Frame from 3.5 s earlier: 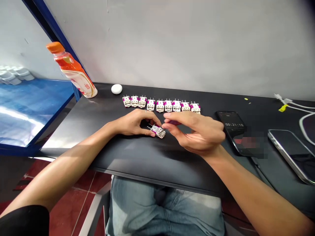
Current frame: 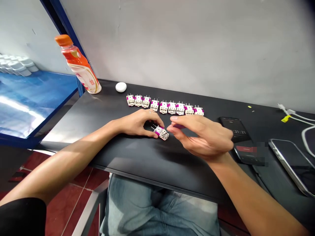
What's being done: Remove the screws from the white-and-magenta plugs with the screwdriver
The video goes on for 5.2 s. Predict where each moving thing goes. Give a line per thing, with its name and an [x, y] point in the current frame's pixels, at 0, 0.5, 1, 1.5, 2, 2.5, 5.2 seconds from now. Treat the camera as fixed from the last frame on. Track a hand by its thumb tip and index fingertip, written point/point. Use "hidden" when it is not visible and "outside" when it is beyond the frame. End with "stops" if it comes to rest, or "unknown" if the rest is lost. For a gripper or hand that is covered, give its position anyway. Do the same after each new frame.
white-and-magenta plug: [161, 133] [161, 134] [161, 133] [161, 133] [161, 134] [160, 133] [210, 113]
left hand: [158, 138]/[164, 129] [158, 138]/[164, 130] [158, 138]/[163, 129] [158, 138]/[163, 130] [158, 137]/[164, 130] [158, 138]/[162, 130] [158, 121]/[154, 125]
right hand: [170, 125]/[167, 114] [170, 126]/[165, 113] [171, 128]/[164, 111] [168, 125]/[166, 115] [166, 128]/[165, 116] [165, 120]/[165, 118] unknown

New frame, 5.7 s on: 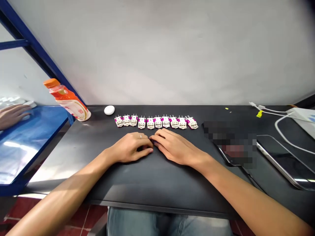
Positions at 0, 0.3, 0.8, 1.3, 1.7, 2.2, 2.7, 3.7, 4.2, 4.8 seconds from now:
left hand: [152, 149]/[151, 151] [152, 147]/[152, 146] [148, 143]/[150, 143] [147, 143]/[149, 142] [150, 145]/[150, 143] [151, 144]/[150, 142] [151, 146]/[151, 140] [151, 143]/[150, 141] [151, 141]/[151, 138] [155, 158]/[156, 158]
right hand: [157, 144]/[151, 144] [157, 143]/[153, 145] [159, 144]/[154, 142] [156, 146]/[155, 142] [156, 146]/[156, 142] [156, 146]/[155, 143] [157, 145]/[157, 143] [156, 144]/[155, 141] [158, 143]/[156, 141] [159, 141]/[159, 143]

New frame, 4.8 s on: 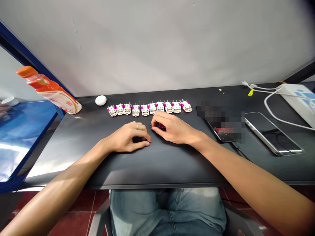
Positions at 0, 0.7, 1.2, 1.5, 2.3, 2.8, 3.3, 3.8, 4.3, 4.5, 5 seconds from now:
small purple-handled screwdriver: [159, 127] [158, 126] [162, 124] [165, 124] [157, 122] [156, 122] [155, 121] [153, 125] [155, 124] [155, 122] [153, 123]
white-and-magenta plug: [112, 111] [112, 111] [112, 110] [111, 119] [148, 139] stops
left hand: [150, 143]/[151, 144] [146, 138]/[148, 138] [115, 116]/[114, 105] [117, 124]/[110, 116] [149, 145]/[151, 138] [149, 146]/[151, 138] [151, 146]/[151, 138] stops
right hand: [153, 127]/[154, 129] [154, 128]/[150, 124] [159, 126]/[160, 123] [166, 124]/[167, 126] [155, 126]/[153, 111] [155, 126]/[153, 111] [152, 123]/[153, 113] [153, 127]/[147, 122] [150, 127]/[148, 119] [153, 123]/[146, 113] [154, 127]/[148, 112]

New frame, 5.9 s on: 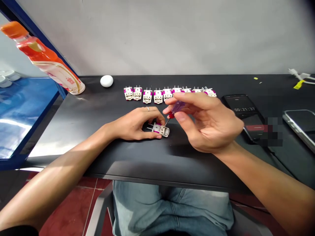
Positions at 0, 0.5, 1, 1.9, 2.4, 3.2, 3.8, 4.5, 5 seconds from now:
right hand: [174, 114]/[179, 93] [173, 117]/[175, 98] [171, 117]/[173, 103] [172, 116]/[180, 100] [171, 117]/[171, 103] [174, 115]/[173, 97] [174, 117]/[173, 100] stops

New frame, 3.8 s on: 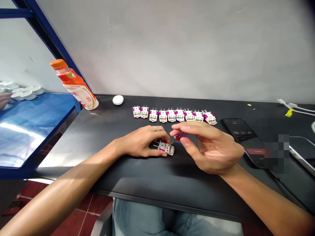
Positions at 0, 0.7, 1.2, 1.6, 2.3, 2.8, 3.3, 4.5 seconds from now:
small purple-handled screwdriver: [180, 136] [180, 136] [179, 137] [179, 139] [183, 134] [184, 130] [185, 132] [187, 133]
right hand: [180, 137]/[181, 126] [181, 138]/[181, 127] [180, 138]/[181, 128] [176, 137]/[178, 133] [179, 137]/[179, 125] [180, 134]/[182, 121] [183, 136]/[179, 125] [179, 137]/[179, 120]

